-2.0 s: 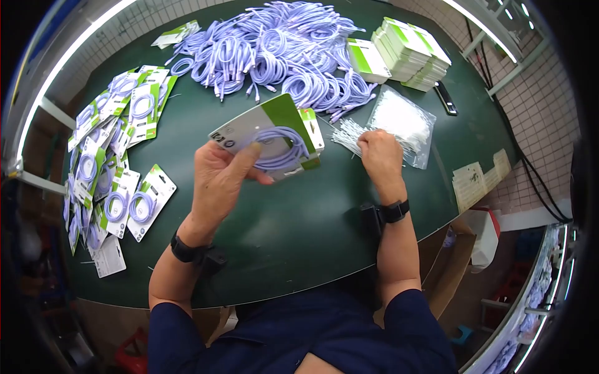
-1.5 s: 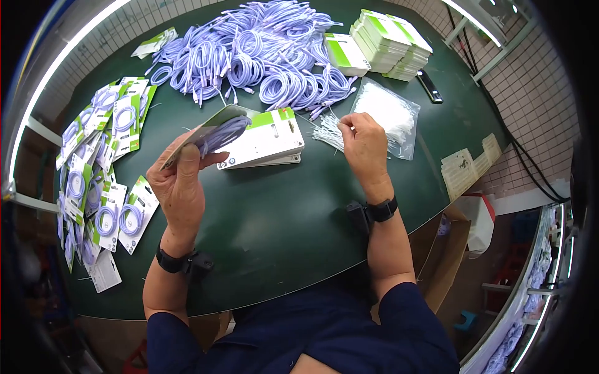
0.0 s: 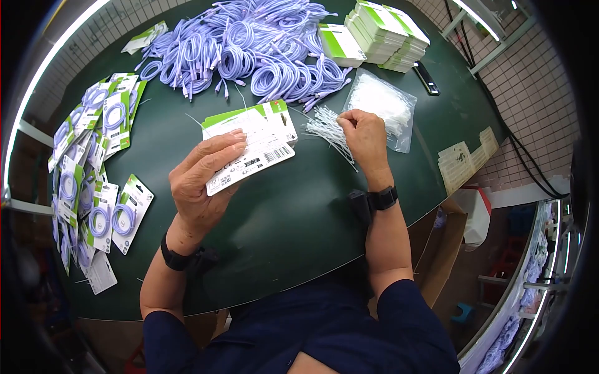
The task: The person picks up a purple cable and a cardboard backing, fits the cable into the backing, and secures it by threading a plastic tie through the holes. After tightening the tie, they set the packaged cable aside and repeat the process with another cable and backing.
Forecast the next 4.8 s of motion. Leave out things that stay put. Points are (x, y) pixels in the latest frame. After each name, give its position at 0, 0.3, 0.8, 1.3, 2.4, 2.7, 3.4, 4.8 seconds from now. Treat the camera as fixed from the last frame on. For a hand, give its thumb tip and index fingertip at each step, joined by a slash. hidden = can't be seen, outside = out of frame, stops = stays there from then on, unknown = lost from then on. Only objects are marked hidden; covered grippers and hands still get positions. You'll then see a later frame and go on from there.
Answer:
green and white cardboard backing: (247, 150) (248, 151) (258, 165) (259, 167) (250, 161) (248, 159) (243, 159) (269, 206)
white plastic zip tie: hidden (355, 126) (315, 157) (306, 160) (282, 176) (278, 187) (298, 197) (314, 196)
left hand: (249, 171)/(244, 147) (254, 174)/(249, 150) (266, 192)/(273, 177) (267, 191)/(275, 177) (259, 187)/(265, 169) (260, 187)/(263, 169) (256, 185)/(242, 182) (282, 213)/(279, 209)
right hand: (341, 118)/(342, 116) (350, 102)/(351, 100) (314, 124)/(318, 124) (302, 133)/(303, 132) (277, 169)/(272, 151) (276, 169)/(272, 159) (276, 180)/(279, 175) (297, 219)/(292, 208)

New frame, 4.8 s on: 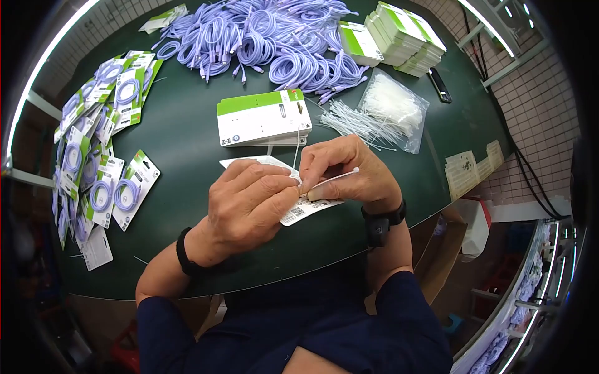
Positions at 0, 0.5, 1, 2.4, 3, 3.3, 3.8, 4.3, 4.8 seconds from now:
green and white cardboard backing: (284, 187) (293, 186) (285, 186) (267, 157) (263, 152) (265, 153) (272, 159) (274, 162) (281, 173)
coiled purple cable: hidden (289, 200) (283, 193) (268, 159) (265, 155) (267, 155) (274, 157) (272, 161) (281, 174)
white plastic zip tie: (329, 180) hidden hidden (275, 156) (268, 172) (268, 172) (266, 186) (276, 186) (287, 152)
left hand: (296, 196)/(294, 191) (287, 172)/(286, 164) (278, 156)/(284, 147) (261, 141)/(264, 126) (254, 135)/(258, 119) (254, 135)/(260, 121) (263, 142)/(266, 126) (266, 143)/(268, 125) (277, 155)/(278, 132)
right hand: (310, 202)/(307, 191) (304, 148)/(300, 149) (318, 130)/(319, 128) (276, 165)/(286, 162) (263, 205)/(274, 200) (263, 207)/(275, 199) (257, 204)/(264, 198) (278, 171)/(272, 165) (288, 146)/(288, 136)

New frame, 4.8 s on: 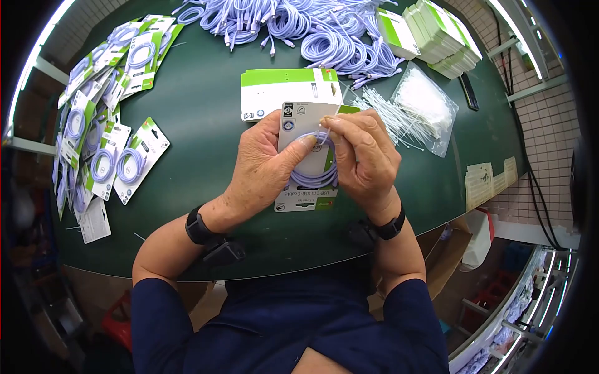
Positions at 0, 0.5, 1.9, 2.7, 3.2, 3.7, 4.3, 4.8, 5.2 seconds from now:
green and white cardboard backing: (314, 159) (313, 156) (311, 158) (325, 170) (330, 177) (324, 176) (300, 158) (325, 131) (332, 131)
coiled purple cable: (313, 161) (312, 160) (310, 162) (322, 176) (326, 183) (319, 182) (300, 158) (326, 129) (333, 127)
white plastic zip tie: (325, 137) (321, 133) (321, 145) (332, 161) (335, 172) (330, 161) (331, 130) (331, 101) (340, 100)
left hand: (312, 138)/(315, 113) (310, 139)/(314, 113) (315, 142)/(315, 119) (323, 156)/(327, 126) (329, 170)/(331, 139) (327, 169)/(326, 137) (307, 124)/(303, 107) (307, 125)/(286, 69) (326, 169)/(332, 145)
right hand: (326, 131)/(330, 120) (326, 155)/(322, 149) (326, 139)/(325, 134) (369, 106)/(372, 99) (342, 148)/(337, 147) (330, 124)/(342, 127) (354, 114)/(348, 103) (346, 121)/(327, 106) (362, 118)/(340, 106)

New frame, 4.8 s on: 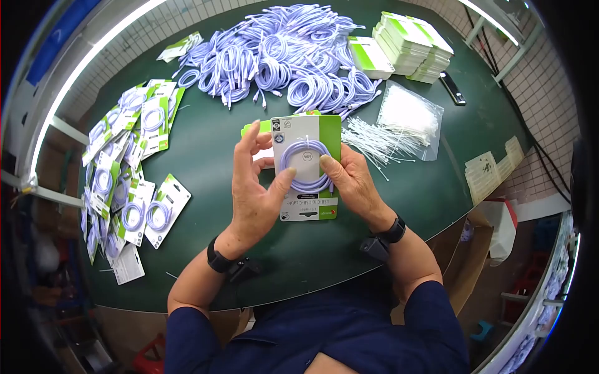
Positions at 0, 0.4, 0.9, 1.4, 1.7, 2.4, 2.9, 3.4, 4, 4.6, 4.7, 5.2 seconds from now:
green and white cardboard backing: (307, 168) (315, 166) (315, 166) (318, 170) (318, 168) (322, 165) (316, 174) (327, 167) (319, 172) (314, 180) (319, 198) (262, 126)
coiled purple cable: (307, 166) (315, 163) (316, 164) (317, 165) (317, 162) (320, 157) (315, 167) (325, 161) (319, 164) (315, 172) (313, 194) (265, 136)
white plastic zip tie: (307, 143) (316, 140) (316, 141) (317, 144) (316, 142) (320, 139) (314, 146) (322, 141) (318, 144) (293, 152) (288, 153) (267, 160)
left hand: (291, 167)/(266, 127) (318, 198)/(318, 178) (326, 196)/(320, 177) (326, 192)/(322, 179) (327, 191)/(323, 180) (321, 185)/(314, 173) (327, 196)/(326, 180) (333, 181)/(335, 172) (319, 189)/(324, 178) (318, 186)/(323, 158) (311, 177)/(322, 143) (258, 141)/(252, 140)
right hand: (321, 157)/(308, 147) (334, 151)/(319, 145) (335, 148)/(319, 146) (330, 148)/(318, 145) (331, 146)/(318, 142) (334, 142)/(320, 138) (340, 150)/(318, 147) (348, 145)/(329, 153) (343, 146)/(330, 162) (334, 144)/(317, 153) (326, 154)/(308, 162) (357, 127)/(324, 125)

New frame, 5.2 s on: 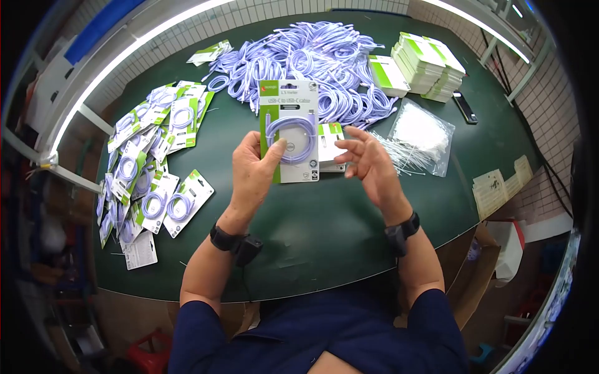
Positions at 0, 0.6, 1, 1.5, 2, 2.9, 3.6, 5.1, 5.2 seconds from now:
green and white cardboard backing: (289, 131) (328, 157) (327, 166) (333, 159) (332, 162) (327, 157) (332, 157) (337, 145) (331, 149)
coiled purple cable: (291, 139) (329, 169) (328, 174) (333, 170) (331, 171) (328, 165) (333, 165) (338, 153) (334, 159)
white plastic zip tie: (291, 161) (328, 189) (328, 195) (333, 189) (330, 191) hidden (333, 183) (340, 173) (337, 178)
left hand: (285, 143)/(280, 142) (325, 150)/(316, 123) (324, 155)/(322, 150) (333, 160)/(335, 139) (337, 160)/(337, 144) (326, 158)/(324, 144) (329, 157)/(326, 148) (328, 149)/(319, 127) (322, 151)/(317, 133)
right hand: (372, 137)/(343, 134) (343, 156)/(332, 148) (342, 160)/(331, 155) (355, 150)/(337, 148) (352, 154)/(335, 154) (339, 154)/(342, 141) (341, 157)/(344, 146) (353, 147)/(355, 136) (350, 149)/(349, 138)

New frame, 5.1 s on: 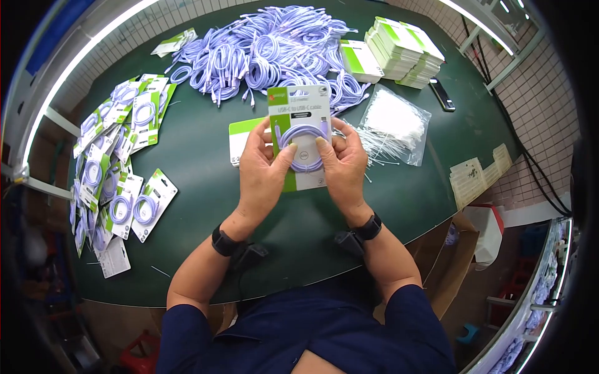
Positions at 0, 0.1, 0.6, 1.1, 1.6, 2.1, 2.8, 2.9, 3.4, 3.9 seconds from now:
green and white cardboard backing: (301, 137) (295, 142) (298, 145) (301, 142) (297, 146) (291, 145) (289, 144) (290, 141) (292, 140) (277, 151)
coiled purple cable: (303, 147) (299, 153) (298, 160) (300, 155) (296, 159) (289, 154) (286, 158) (288, 155) (290, 150) (276, 166)
white plastic zip tie: (305, 168) (303, 174) (297, 180) (301, 176) (295, 179) (287, 176) hidden hidden hidden (275, 186)
left hand: (291, 143)/(282, 119) (284, 145)/(280, 125) (281, 150)/(284, 137) (292, 163)/(288, 137) (284, 161)/(280, 132) (276, 155)/(279, 140) (276, 159)/(280, 140) (279, 157)/(282, 138) (279, 154)/(280, 135) (263, 172)/(264, 160)
right hand: (319, 140)/(322, 127) (316, 142)/(315, 129) (316, 146)/(303, 142) (318, 144)/(310, 136) (301, 158)/(298, 146) (296, 171)/(294, 142) (292, 186)/(297, 150) (294, 179)/(299, 146) (293, 171)/(297, 144) (295, 172)/(296, 144)

